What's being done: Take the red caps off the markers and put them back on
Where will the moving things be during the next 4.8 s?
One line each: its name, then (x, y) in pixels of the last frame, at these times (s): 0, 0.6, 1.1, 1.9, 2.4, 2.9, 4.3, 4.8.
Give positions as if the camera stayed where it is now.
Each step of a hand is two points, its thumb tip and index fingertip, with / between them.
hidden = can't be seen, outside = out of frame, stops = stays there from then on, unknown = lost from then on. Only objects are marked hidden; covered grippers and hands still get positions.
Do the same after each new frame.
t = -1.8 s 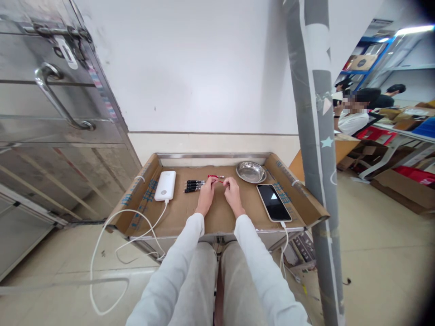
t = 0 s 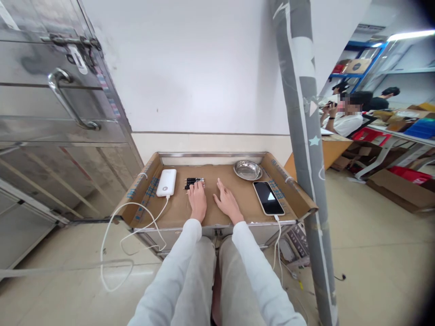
red marker pen: (193, 190) (193, 191) (193, 187) (217, 179) (213, 177) stops
black marker pen: (193, 186) (193, 186) (193, 186) (193, 186) (193, 186) (193, 186) (195, 191) (212, 184)
left hand: (203, 187)/(203, 185) (212, 195)/(216, 196) (207, 194)/(208, 188) (219, 179)/(218, 174) (209, 175)/(210, 174) (216, 191)/(217, 189) (193, 195)/(192, 193) (211, 180)/(209, 176)
right hand: (216, 195)/(218, 179) (221, 198)/(220, 189) (221, 198)/(220, 189) (222, 180)/(219, 181) (222, 182)/(220, 179) (221, 191)/(219, 190) (213, 184)/(212, 184) (216, 183)/(213, 184)

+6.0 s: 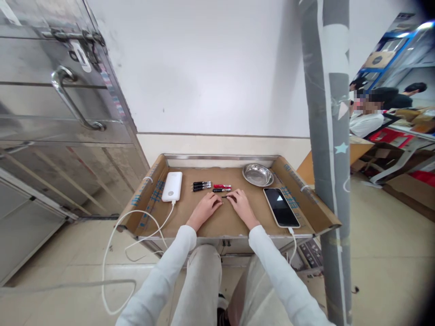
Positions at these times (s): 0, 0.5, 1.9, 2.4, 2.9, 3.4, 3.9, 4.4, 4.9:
black marker pen: (202, 189) (202, 189) (211, 194) (226, 193) (222, 193) stops
left hand: (220, 203)/(221, 202) (215, 190)/(216, 190) (211, 190)/(209, 186) (214, 195)/(217, 191) (218, 197)/(219, 195) (218, 197)/(219, 194) stops
right hand: (229, 196)/(227, 197) (230, 192)/(229, 192) (230, 195)/(228, 193) (223, 201)/(217, 201) (231, 197)/(227, 195) (236, 190)/(232, 191) (236, 192)/(231, 190) (233, 190)/(230, 187) (230, 184)/(227, 184)

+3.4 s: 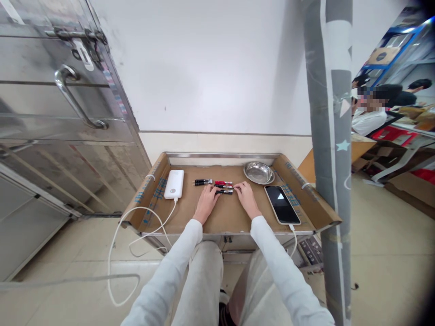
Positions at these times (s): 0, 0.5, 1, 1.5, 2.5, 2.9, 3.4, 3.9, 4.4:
black marker pen: (203, 184) (203, 184) (203, 184) (203, 184) (205, 183) (208, 189) (220, 187) (222, 191) (223, 190)
left hand: (219, 194)/(221, 191) (219, 193)/(220, 189) (218, 192)/(220, 190) (218, 192)/(220, 189) (203, 186)/(204, 183) (205, 191)/(206, 190) (213, 182)/(211, 177) (218, 194)/(220, 192) (221, 198)/(223, 194)
right hand: (237, 187)/(234, 189) (237, 189)/(233, 187) (235, 188)/(231, 185) (231, 182)/(228, 182) (230, 190)/(224, 190) (228, 186)/(225, 185) (227, 189)/(223, 188) (229, 192)/(225, 190) (228, 198)/(225, 196)

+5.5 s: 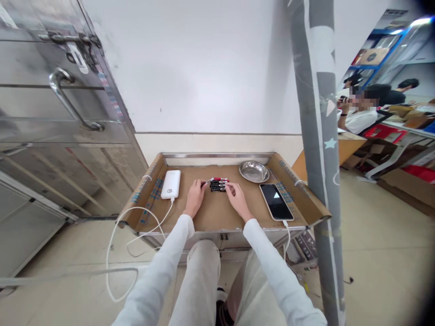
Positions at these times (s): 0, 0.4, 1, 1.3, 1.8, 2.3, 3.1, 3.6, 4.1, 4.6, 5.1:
black marker pen: (205, 181) (219, 189) stops
left hand: (206, 185)/(207, 184) (221, 187)/(220, 183) (216, 196)/(217, 195) (212, 196)/(216, 193) (223, 201)/(223, 202) (214, 197)/(213, 198) (198, 189)/(199, 186) (206, 190)/(208, 189) (215, 194)/(216, 194) (216, 191)/(219, 188) (218, 193)/(219, 184)
right hand: (227, 187)/(225, 185) (225, 188)/(222, 189) (224, 193)/(220, 191) (224, 196)/(219, 192) (227, 194)/(222, 189) (227, 198)/(225, 199) (237, 192)/(235, 184) (234, 193)/(229, 192) (228, 193)/(227, 193) (226, 190)/(223, 189) (222, 194)/(218, 191)

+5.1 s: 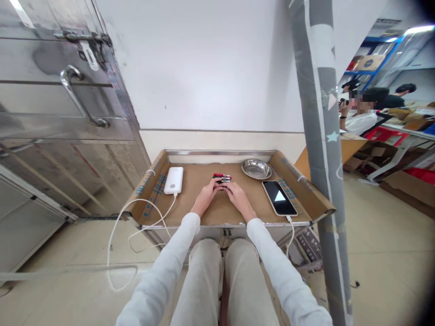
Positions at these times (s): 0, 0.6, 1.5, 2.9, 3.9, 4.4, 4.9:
black marker pen: (222, 184) (222, 184) (222, 184) (222, 185) (221, 188) (204, 182) (201, 182)
black marker pen: (222, 186) (226, 182) (202, 179) stops
left hand: (220, 187)/(221, 179) (223, 187)/(224, 184) (204, 181)/(208, 179) (219, 187)/(222, 187) (224, 189)/(225, 188) (212, 181)/(212, 180) (209, 183)/(212, 181)
right hand: (225, 188)/(221, 186) (235, 183)/(232, 182) (231, 188)/(227, 186) (230, 186)/(226, 186) (235, 185)/(233, 184) (227, 189)/(224, 174) (229, 186)/(226, 184)

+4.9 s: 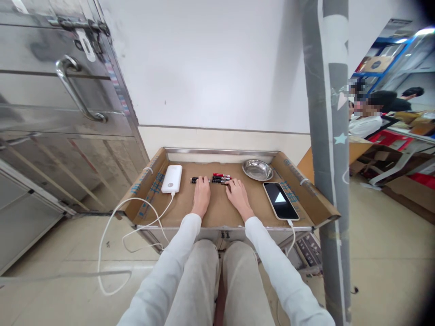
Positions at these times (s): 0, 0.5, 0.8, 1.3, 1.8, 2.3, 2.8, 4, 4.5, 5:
black marker pen: (221, 182) (222, 181) (222, 182) (222, 181) (221, 191) (206, 183) (200, 185) stops
left hand: (208, 183)/(211, 182) (217, 185)/(219, 185) (219, 185)/(221, 186) (220, 185)/(222, 186) (224, 190)/(223, 189) (211, 184)/(211, 182) (206, 189)/(211, 184) (221, 187)/(225, 186) (223, 184)/(225, 176) (225, 186)/(225, 185)
right hand: (228, 187)/(226, 184) (226, 185)/(225, 185) (227, 184)/(226, 185) (224, 186)/(222, 187) (236, 184)/(232, 184) (227, 188)/(221, 176) (230, 186)/(226, 182) (228, 187)/(224, 187) (233, 184)/(229, 181) (235, 185)/(232, 183)

